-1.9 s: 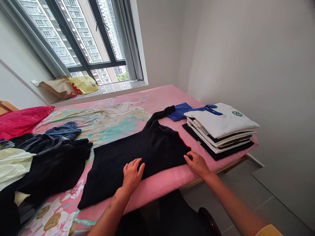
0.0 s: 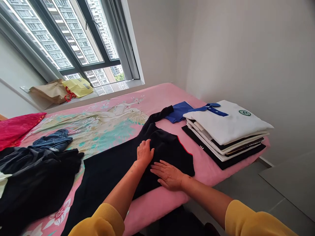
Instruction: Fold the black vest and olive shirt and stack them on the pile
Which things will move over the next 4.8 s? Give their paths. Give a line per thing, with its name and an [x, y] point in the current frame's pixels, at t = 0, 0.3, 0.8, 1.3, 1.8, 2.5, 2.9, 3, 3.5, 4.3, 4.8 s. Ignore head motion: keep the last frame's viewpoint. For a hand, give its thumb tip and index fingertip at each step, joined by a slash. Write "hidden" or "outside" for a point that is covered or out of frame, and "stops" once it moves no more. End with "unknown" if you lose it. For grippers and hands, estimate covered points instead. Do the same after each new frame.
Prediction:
black cardigan with red trim: [129, 164] [133, 159] [134, 175] [133, 174] [135, 173] [134, 173] [132, 174] [132, 174] [124, 178] [127, 173] [132, 172]
left hand: [153, 148]/[151, 140] [168, 136]/[171, 134] [96, 170]/[107, 173] [90, 224]/[89, 215] [79, 215]/[77, 208] [78, 213]/[77, 203] [73, 209]/[72, 199] [74, 214]/[75, 205] [98, 204]/[108, 194] [124, 196]/[116, 181] [101, 219]/[99, 198]
right hand: [159, 182]/[151, 171] [158, 181]/[151, 169] [158, 183]/[151, 171] [158, 185]/[156, 178] [159, 194]/[163, 190] [171, 193]/[172, 179] [171, 192]/[172, 178] [171, 192]/[172, 179] [132, 192]/[129, 188] [174, 156]/[171, 151] [168, 187]/[161, 173]

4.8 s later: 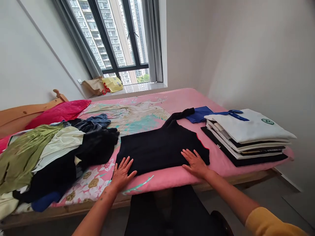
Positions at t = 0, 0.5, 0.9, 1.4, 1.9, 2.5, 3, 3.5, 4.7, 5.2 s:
black cardigan with red trim: [158, 148] [161, 149] [162, 159] [161, 160] [161, 156] [159, 158] [161, 154] [157, 151] [152, 157] [152, 164]
left hand: [136, 171]/[134, 160] [121, 174]/[130, 164] [118, 187]/[130, 175] [136, 178]/[141, 169] [149, 166]/[149, 158] [137, 146]/[134, 141] [132, 143]/[129, 139] [131, 144]/[129, 140] [123, 144]/[126, 143] [119, 159]/[126, 156]
right hand: [185, 165]/[181, 154] [200, 159]/[190, 154] [213, 172]/[198, 165] [175, 169]/[170, 161] [159, 160]/[156, 153] [179, 139]/[178, 134] [178, 117]/[180, 121] [177, 113]/[177, 114] [196, 114]/[198, 109] [218, 151]/[219, 142]

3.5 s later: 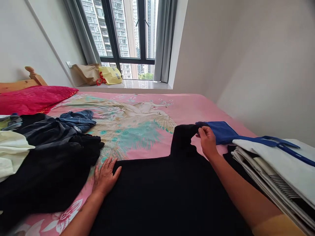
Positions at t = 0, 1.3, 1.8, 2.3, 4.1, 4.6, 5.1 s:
black cardigan with red trim: [160, 193] outside outside outside [176, 229] [169, 233] outside
left hand: [119, 167]/[116, 158] [103, 174]/[110, 170] [87, 212]/[102, 204] [87, 219]/[102, 207] [88, 217]/[99, 203] [96, 216]/[108, 203] [147, 231]/[150, 197]
right hand: [199, 131]/[198, 133] outside/[314, 162] unknown

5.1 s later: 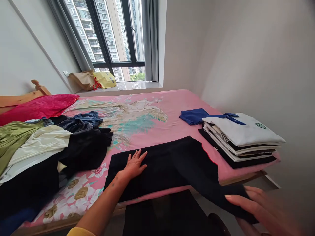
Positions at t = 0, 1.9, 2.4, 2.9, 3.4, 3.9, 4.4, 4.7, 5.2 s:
right hand: [237, 211]/[226, 200] [192, 147]/[187, 141] [179, 145]/[178, 138] unknown

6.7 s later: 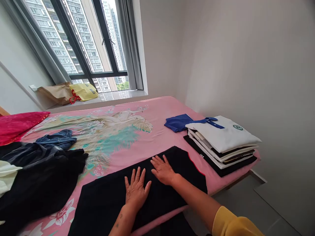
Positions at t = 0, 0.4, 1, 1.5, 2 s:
left hand: [150, 181]/[146, 169] [151, 180]/[146, 168] outside outside outside
right hand: [153, 169]/[151, 160] [171, 164]/[170, 154] [213, 227]/[209, 205] outside outside

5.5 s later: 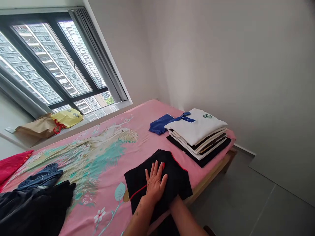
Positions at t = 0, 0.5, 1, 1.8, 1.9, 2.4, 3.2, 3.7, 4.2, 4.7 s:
black cardigan with red trim: [157, 184] [158, 183] [155, 182] [157, 187] [158, 185] [160, 185] [158, 185] [145, 168] [143, 193] [146, 191]
left hand: [166, 174]/[163, 162] [168, 171]/[164, 160] [169, 170]/[165, 161] [178, 183]/[173, 169] [179, 186]/[174, 171] [148, 178]/[144, 169] [135, 194]/[140, 188] [138, 165]/[140, 156] [142, 235]/[148, 208] [121, 221]/[118, 212]

